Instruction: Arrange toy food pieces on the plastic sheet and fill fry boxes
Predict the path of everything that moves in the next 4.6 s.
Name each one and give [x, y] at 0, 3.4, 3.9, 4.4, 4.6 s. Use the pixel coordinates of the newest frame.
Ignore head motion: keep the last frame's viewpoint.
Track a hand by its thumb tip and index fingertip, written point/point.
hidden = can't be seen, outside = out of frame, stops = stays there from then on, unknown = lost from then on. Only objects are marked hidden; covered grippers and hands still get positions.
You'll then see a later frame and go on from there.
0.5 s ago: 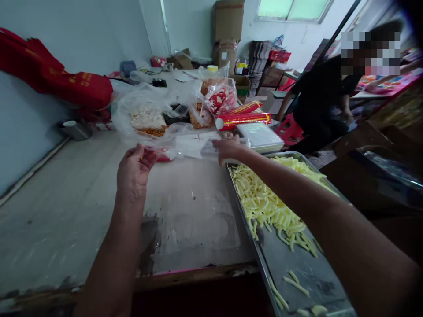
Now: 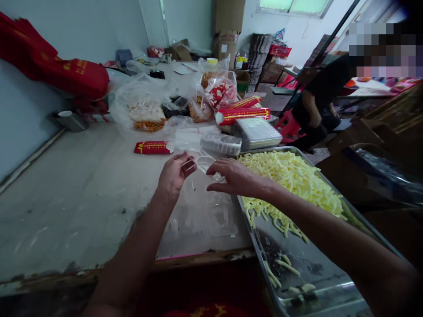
stack of clear plastic trays: [221, 145] [129, 159] [127, 159] [111, 170] [114, 172]
left hand: [186, 152]/[185, 154] outside outside outside outside
right hand: [210, 189]/[208, 174] [128, 168]/[108, 147] [117, 168]/[99, 146] [105, 180]/[81, 158] [108, 180]/[85, 158]

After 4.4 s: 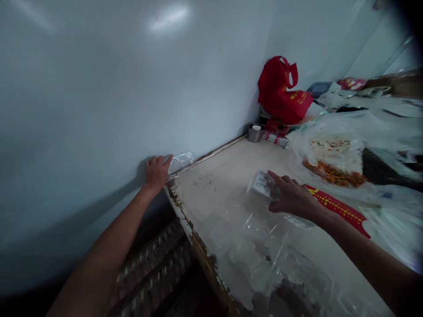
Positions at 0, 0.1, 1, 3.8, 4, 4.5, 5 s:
stack of clear plastic trays: [278, 196] [281, 202] [352, 208] [256, 162] [266, 161] [290, 179] [297, 182]
clear plastic tray: hidden hidden hidden hidden [234, 155] [218, 146] [220, 147]
right hand: [272, 205]/[268, 173] [276, 209]/[272, 175] [333, 212]/[351, 169] [245, 159]/[260, 140] [256, 154]/[260, 153] [282, 171]/[286, 167] [288, 174]/[290, 168]

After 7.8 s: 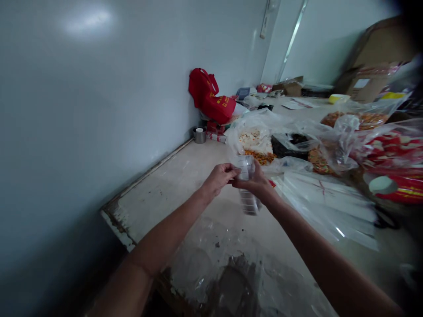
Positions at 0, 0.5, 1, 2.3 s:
stack of clear plastic trays: [248, 185] [281, 191] [274, 187] [330, 239]
left hand: [242, 168]/[236, 172] [223, 171]/[216, 171] [263, 170]/[256, 177] [223, 203]/[224, 194]

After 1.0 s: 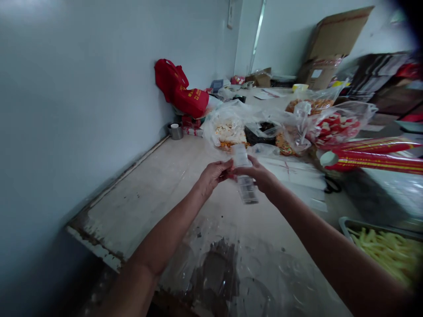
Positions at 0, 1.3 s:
stack of clear plastic trays: [244, 173] [291, 210]
left hand: [233, 159]/[228, 166] [202, 195]/[203, 187]
right hand: [242, 169]/[243, 163] [272, 208]/[279, 179]

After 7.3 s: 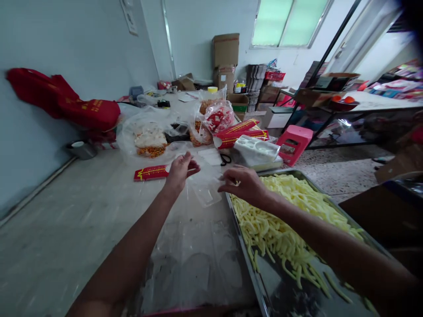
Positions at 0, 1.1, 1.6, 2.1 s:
clear plastic tray: [206, 183] [201, 198] [199, 199] [201, 202]
left hand: [193, 158]/[196, 164] [191, 217]/[194, 217] [188, 220]/[192, 220] [189, 219]/[190, 221]
right hand: [218, 190]/[222, 181] [218, 204]/[218, 204] unknown

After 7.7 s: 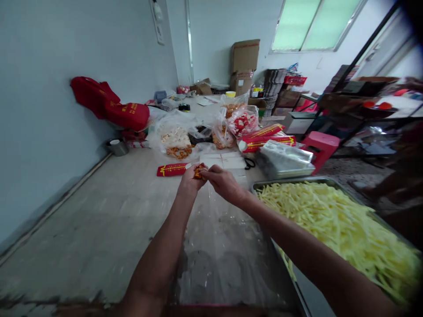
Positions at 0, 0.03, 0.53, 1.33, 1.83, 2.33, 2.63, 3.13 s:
handful of orange toy food pieces: [199, 172] [199, 175] [208, 203] [205, 193] [208, 195] [210, 201] [189, 201] [180, 207]
left hand: [201, 165]/[199, 163] [202, 169]/[199, 167] [206, 195]/[205, 194] [202, 185]/[205, 184] [205, 185]/[211, 183] [210, 191]/[214, 187] [187, 191]/[194, 188] [182, 202]/[185, 192]
right hand: [207, 178]/[198, 174] [208, 182]/[198, 179] [225, 214]/[224, 212] [238, 192]/[232, 190] [235, 193]/[234, 188] [213, 195]/[210, 195] [215, 179]/[216, 179] [213, 191]/[210, 192]

